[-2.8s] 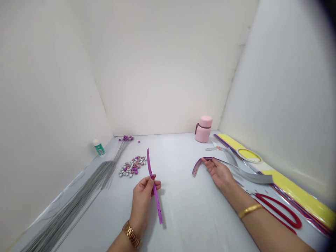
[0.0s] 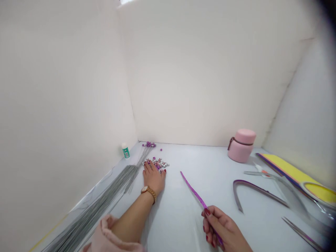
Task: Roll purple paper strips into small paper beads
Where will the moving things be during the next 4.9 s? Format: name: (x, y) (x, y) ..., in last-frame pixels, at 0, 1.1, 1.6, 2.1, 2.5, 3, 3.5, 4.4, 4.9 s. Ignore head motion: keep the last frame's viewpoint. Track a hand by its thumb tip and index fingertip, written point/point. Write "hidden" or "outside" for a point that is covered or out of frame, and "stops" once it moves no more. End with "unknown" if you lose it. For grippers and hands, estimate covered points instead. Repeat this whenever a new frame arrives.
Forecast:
single purple paper strip: (201, 202) (191, 208) (193, 211) (194, 208) (194, 207) (201, 227) (204, 232) (195, 223) (197, 228)
left hand: (162, 171)/(150, 162) (182, 212)/(188, 209) (183, 214)/(190, 209) (183, 214)/(191, 209) (185, 212)/(191, 214) (200, 228)/(203, 234) (205, 224)/(204, 232) (185, 205)/(187, 215) (187, 208)/(188, 219)
right hand: (203, 209)/(204, 219) (206, 217)/(201, 206) (203, 219)/(201, 218) (212, 213)/(203, 207) (202, 214)/(202, 221) (200, 214)/(201, 220) (200, 215)/(201, 221) (204, 219)/(198, 219) (197, 225)/(198, 242)

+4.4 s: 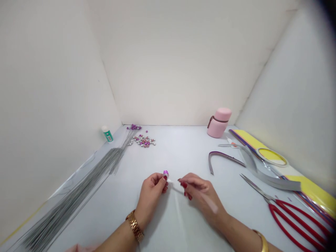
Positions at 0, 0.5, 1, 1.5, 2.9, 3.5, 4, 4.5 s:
single purple paper strip: (175, 188) (177, 191) (173, 188) (176, 188) (180, 178) (180, 175) stops
left hand: (168, 175)/(169, 183) (169, 178)/(170, 186) (169, 180)/(171, 186) (174, 187)/(177, 197) (177, 193)/(180, 204) (178, 193)/(183, 202) (177, 190)/(182, 193) (179, 190)/(183, 195)
right hand: (183, 184)/(178, 185) (177, 189)/(177, 201) (173, 195)/(177, 206) (176, 185)/(178, 184) (182, 177)/(182, 190) (182, 180)/(181, 189) stops

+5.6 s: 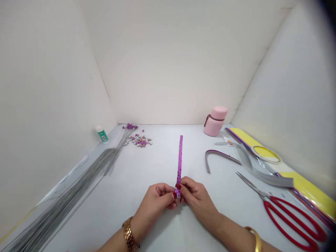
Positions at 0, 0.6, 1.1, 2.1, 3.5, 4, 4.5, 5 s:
left hand: (178, 195)/(179, 197) (174, 194)/(178, 198) (174, 194)/(179, 194) (171, 191)/(178, 193) (173, 195)/(179, 200) (175, 190)/(173, 193) (173, 189)/(171, 192) (173, 188)/(170, 187)
right hand: (178, 185)/(179, 195) (179, 181)/(181, 189) (180, 186)/(181, 194) (176, 183)/(177, 193) (177, 182)/(178, 190) (177, 182)/(179, 189) (177, 181)/(177, 187) (176, 185)/(176, 190)

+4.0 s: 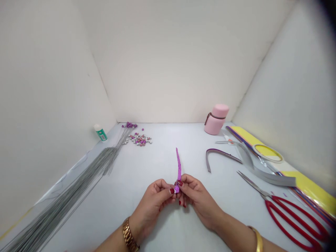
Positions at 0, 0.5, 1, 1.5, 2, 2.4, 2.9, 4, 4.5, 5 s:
single purple paper strip: (179, 177) (177, 177) (173, 177) (175, 177) (177, 178) (175, 177) (167, 179) (164, 209) (163, 210) (172, 191)
left hand: (175, 190)/(173, 193) (173, 189)/(171, 192) (173, 188)/(170, 187) (171, 187)/(173, 185) (173, 190)/(179, 194) (172, 189)/(176, 192) (175, 194)/(179, 199) (175, 191)/(175, 204) (175, 191)/(176, 194) (173, 188)/(174, 195)
right hand: (178, 182)/(179, 189) (177, 181)/(177, 187) (176, 185)/(176, 190) (176, 186)/(175, 192) (178, 182)/(177, 191) (177, 183)/(176, 191) (178, 182)/(179, 190) (177, 183)/(179, 192) (175, 189)/(176, 197) (176, 193)/(174, 200)

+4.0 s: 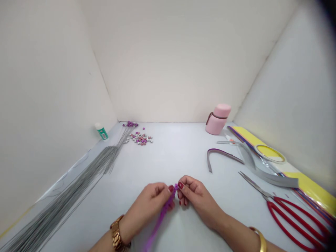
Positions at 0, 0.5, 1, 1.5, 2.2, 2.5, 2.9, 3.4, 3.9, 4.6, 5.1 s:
single purple paper strip: (165, 209) (165, 210) (173, 191) (174, 188) (172, 189) (172, 187) (172, 188) (173, 190) (173, 189) (173, 191) (173, 192)
left hand: (176, 191)/(177, 204) (176, 191)/(178, 194) (175, 187)/(175, 195) (176, 187)/(178, 191) (172, 186)/(173, 195) (173, 186)/(176, 192) (172, 191)/(178, 192) (173, 192)/(179, 193) (170, 192)/(173, 196) (176, 192)/(179, 190) (175, 190)/(177, 190)
right hand: (179, 183)/(180, 192) (177, 189)/(177, 197) (177, 192)/(175, 199) (177, 185)/(177, 194) (174, 192)/(176, 201) (176, 189)/(176, 197) (175, 189)/(176, 197) (176, 190)/(177, 197) (176, 191)/(177, 198) (175, 191)/(178, 200) (176, 193)/(176, 202)

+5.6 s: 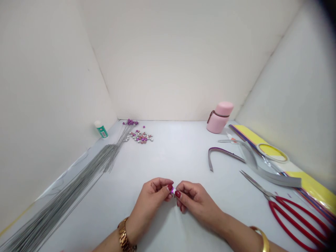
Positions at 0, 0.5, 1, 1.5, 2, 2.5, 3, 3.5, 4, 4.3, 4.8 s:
single purple paper strip: (173, 192) (174, 191) (164, 192) (172, 185) (171, 181) (176, 179) (171, 183) (174, 182) (174, 181) (175, 182) (174, 183)
left hand: (173, 185)/(174, 184) (174, 187)/(177, 190) (172, 189)/(177, 189) (166, 186)/(171, 184) (174, 189)/(176, 191) (173, 184)/(174, 190) (171, 191)/(178, 191) (174, 185)/(178, 188) (172, 192)/(181, 188) (173, 187)/(178, 187) (171, 185)/(174, 187)
right hand: (177, 190)/(176, 199) (175, 192)/(175, 200) (175, 192)/(177, 196) (177, 186)/(177, 192) (176, 188)/(176, 192) (175, 192)/(175, 199) (178, 184)/(176, 199) (176, 187)/(175, 198) (176, 185)/(172, 192) (174, 187)/(173, 195) (174, 188)/(173, 196)

